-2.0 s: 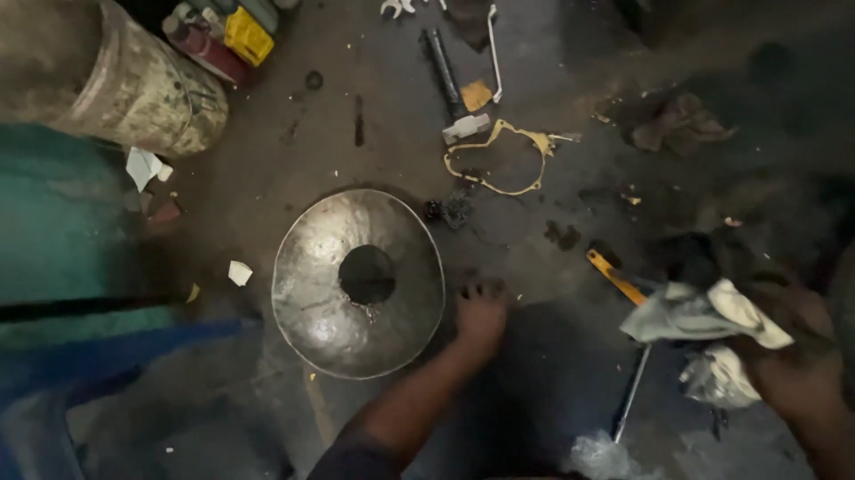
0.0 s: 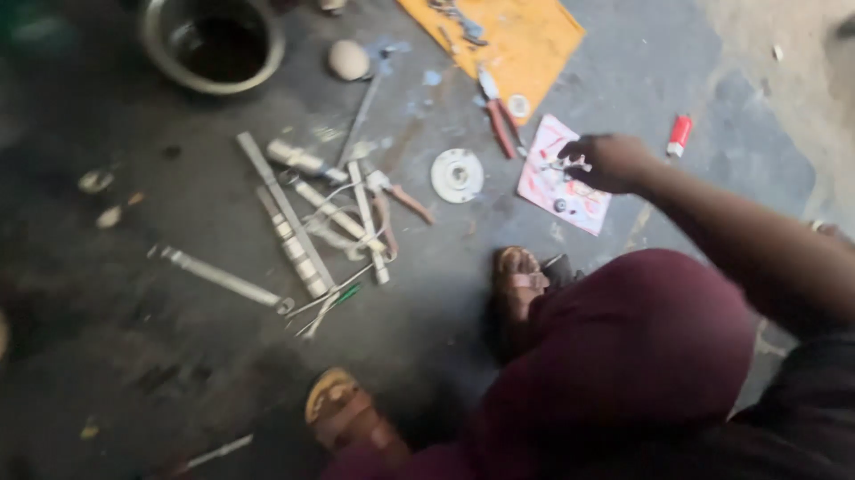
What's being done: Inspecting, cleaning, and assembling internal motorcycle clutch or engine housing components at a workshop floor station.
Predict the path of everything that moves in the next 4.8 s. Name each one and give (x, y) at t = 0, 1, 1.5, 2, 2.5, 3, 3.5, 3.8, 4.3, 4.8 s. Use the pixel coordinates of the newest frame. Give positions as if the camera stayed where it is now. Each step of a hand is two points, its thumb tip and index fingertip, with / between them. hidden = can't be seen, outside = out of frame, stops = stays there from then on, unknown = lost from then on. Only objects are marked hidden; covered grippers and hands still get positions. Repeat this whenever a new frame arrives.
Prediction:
toothed metal gear with hub: hidden (518, 109) (528, 71) (500, 65) (531, 62) (527, 78) (523, 92) hidden hidden hidden
dark grey rag: (558, 273) (571, 224) (554, 119) (556, 120) (518, 119) (501, 119) (538, 95) (480, 124) (495, 99) (488, 118)
left hand: (195, 443)/(180, 417) (510, 76)/(513, 100) (499, 46)/(526, 41) (470, 42)/(495, 31) (514, 41)/(523, 38) (488, 63)/(506, 62) (503, 65)/(525, 58) (520, 42)/(537, 28) (523, 71)/(505, 73) (486, 77)/(497, 66)
right hand: (570, 174)/(563, 158) (584, 199)/(599, 200) (606, 88)/(596, 76) (594, 77)/(566, 77) (532, 121)/(531, 94) (546, 117)/(534, 100) (567, 95)/(555, 80) (552, 117)/(539, 93) (515, 89)/(507, 85) (520, 116)/(506, 72)

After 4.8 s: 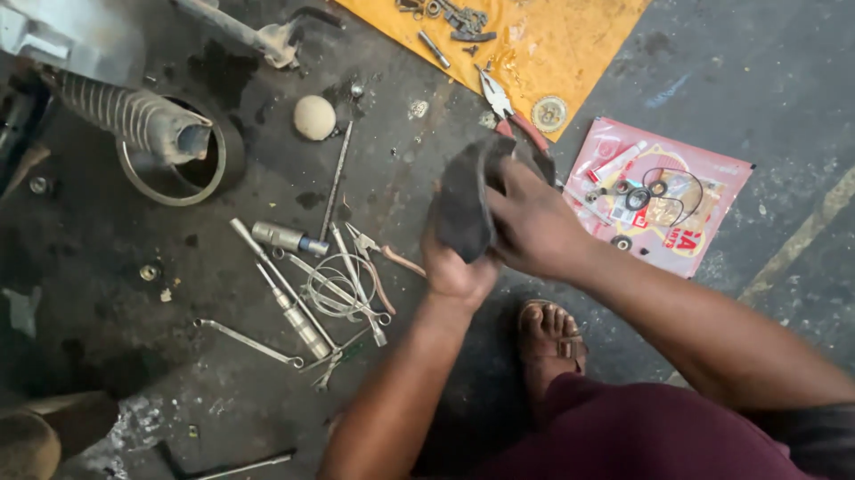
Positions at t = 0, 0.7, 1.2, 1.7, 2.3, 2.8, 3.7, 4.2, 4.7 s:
toothed metal gear with hub: hidden (478, 197) (448, 196) (449, 192) (462, 217) (470, 233) (482, 225) (491, 219) (470, 204)
dark grey rag: (474, 197) (509, 190) (502, 192) (505, 188) (497, 191) (482, 195) (508, 196) (500, 214) (514, 268)
left hand: (441, 197)/(468, 166) (463, 200)/(479, 149) (420, 170)/(450, 137) (424, 164)/(463, 141) (452, 192)/(461, 154) (455, 195)/(483, 184) (472, 187)/(498, 167) (466, 184)/(500, 159) (461, 208)/(474, 161)
right hand: (485, 243)/(467, 195) (511, 238)/(504, 191) (502, 244)/(497, 226) (499, 232)/(475, 207) (495, 236)/(481, 220) (503, 186)/(471, 169) (530, 221)/(496, 184) (514, 210)/(502, 186) (483, 214)/(494, 213)

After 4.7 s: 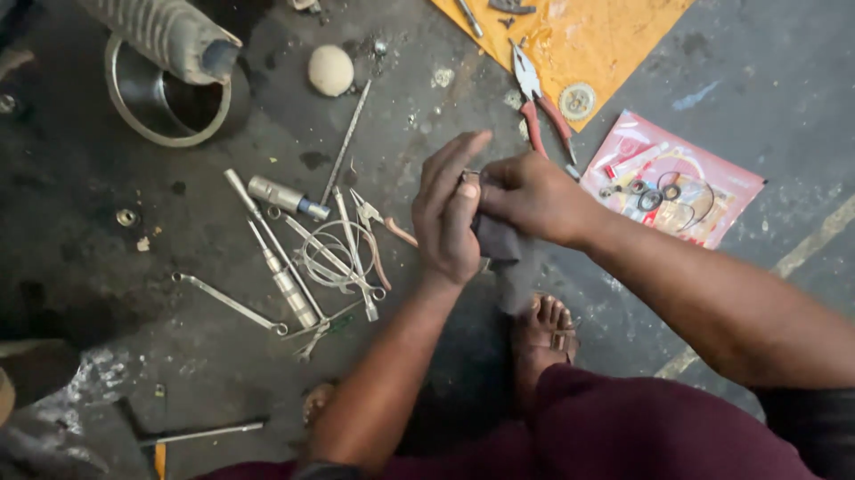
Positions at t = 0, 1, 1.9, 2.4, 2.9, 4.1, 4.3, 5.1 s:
toothed metal gear with hub: (472, 181) (443, 182) (437, 195) (434, 202) (436, 219) hidden hidden (407, 209)
dark grey rag: (505, 253) (463, 244) (451, 172) (511, 144) (517, 152) (494, 207) (499, 208) (539, 180)
left hand: (463, 184)/(476, 137) (416, 181)/(441, 133) (362, 197)/(444, 147) (338, 181)/(435, 133) (413, 164)/(447, 148) (464, 209)/(460, 184) (458, 199)/(451, 187) (380, 159)/(424, 154)
right hand: (475, 197)/(485, 197) (471, 227)/(461, 188) (414, 283)/(415, 200) (543, 202)/(532, 183) (572, 141)/(522, 124) (521, 204)/(527, 189) (532, 203)/(536, 159) (542, 203)/(582, 208)

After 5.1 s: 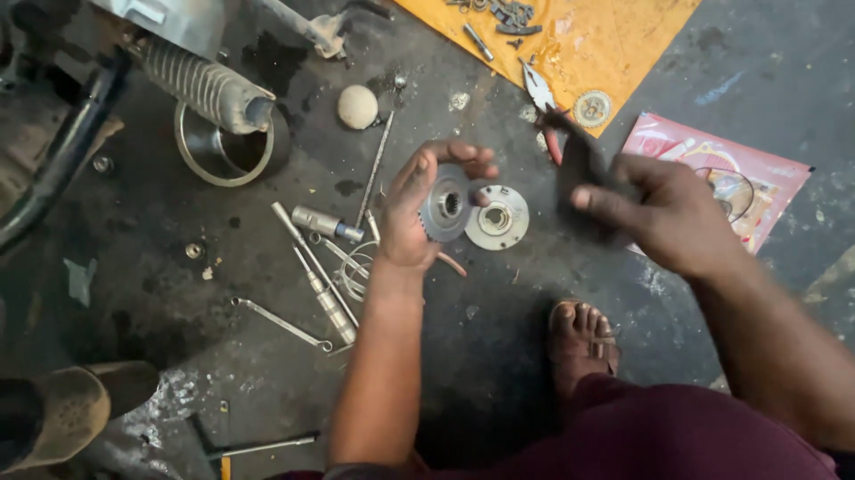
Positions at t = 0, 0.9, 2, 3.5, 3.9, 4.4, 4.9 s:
toothed metal gear with hub: (446, 204) (473, 217) (474, 205) (485, 161) (462, 176) (467, 186) (449, 175)
dark grey rag: (585, 180) (512, 207) (597, 180) (537, 165) (548, 204) (555, 304) (555, 304)
left hand: (422, 156)/(466, 152) (467, 166)/(499, 178) (411, 155)/(477, 155) (471, 164)/(473, 133) (445, 156)/(458, 148) (445, 162)/(454, 160) (429, 160)/(436, 155)
right hand: (587, 203)/(631, 210) (518, 253)/(496, 239) (659, 183)/(647, 181) (525, 207)/(509, 195) (527, 216)/(533, 199) (662, 230)/(667, 222) (706, 187)/(707, 170)

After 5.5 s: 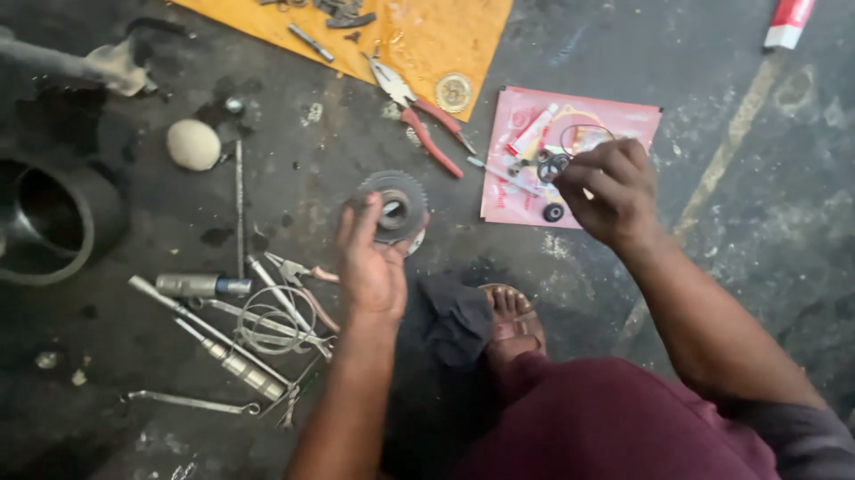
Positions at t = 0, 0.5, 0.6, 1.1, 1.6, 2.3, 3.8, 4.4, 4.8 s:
toothed metal gear with hub: (391, 208) (424, 202) (430, 204) (458, 200) (454, 203) (450, 209) (441, 203) (452, 213) (455, 213)
black rubber oil seal ring: (553, 165) (517, 227) (511, 229) (467, 208) (461, 214) (455, 219) hidden (450, 215) (449, 208)
left hand: (369, 200)/(374, 192) (402, 198)/(415, 180) (401, 199)/(422, 183) (443, 219)/(445, 168) (455, 226)/(439, 169) (452, 226)/(430, 176) (450, 224)/(426, 172) (443, 233)/(436, 167) (434, 224)/(437, 170)
right hand: (558, 177)/(566, 176) (531, 216)/(534, 236) (522, 218)/(530, 234) (480, 214)/(489, 198) (479, 217)/(487, 180) (473, 221)/(474, 181) (463, 207)/(455, 170) (481, 205)/(464, 173) (500, 221)/(490, 174)

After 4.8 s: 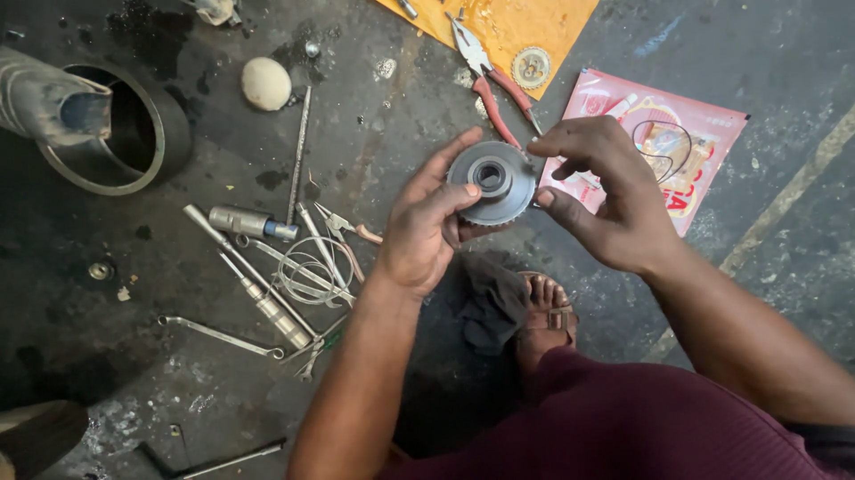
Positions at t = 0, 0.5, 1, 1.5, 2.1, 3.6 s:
toothed metal gear with hub: (490, 183) (490, 186) (494, 191) (507, 169) (504, 172) (493, 166)
black rubber oil seal ring: (489, 175) (495, 196) (499, 204) (507, 174) (506, 180) (498, 176)
left hand: (470, 189)/(477, 136) (498, 208)/(482, 135) (498, 217)/(487, 138) (497, 186)/(479, 146) (495, 186)/(471, 138) (488, 186)/(467, 127)
right hand: (539, 196)/(539, 145) (517, 211)/(512, 150) (520, 219)/(515, 152) (521, 179)/(519, 132) (518, 175)/(529, 142) (513, 189)/(524, 137)

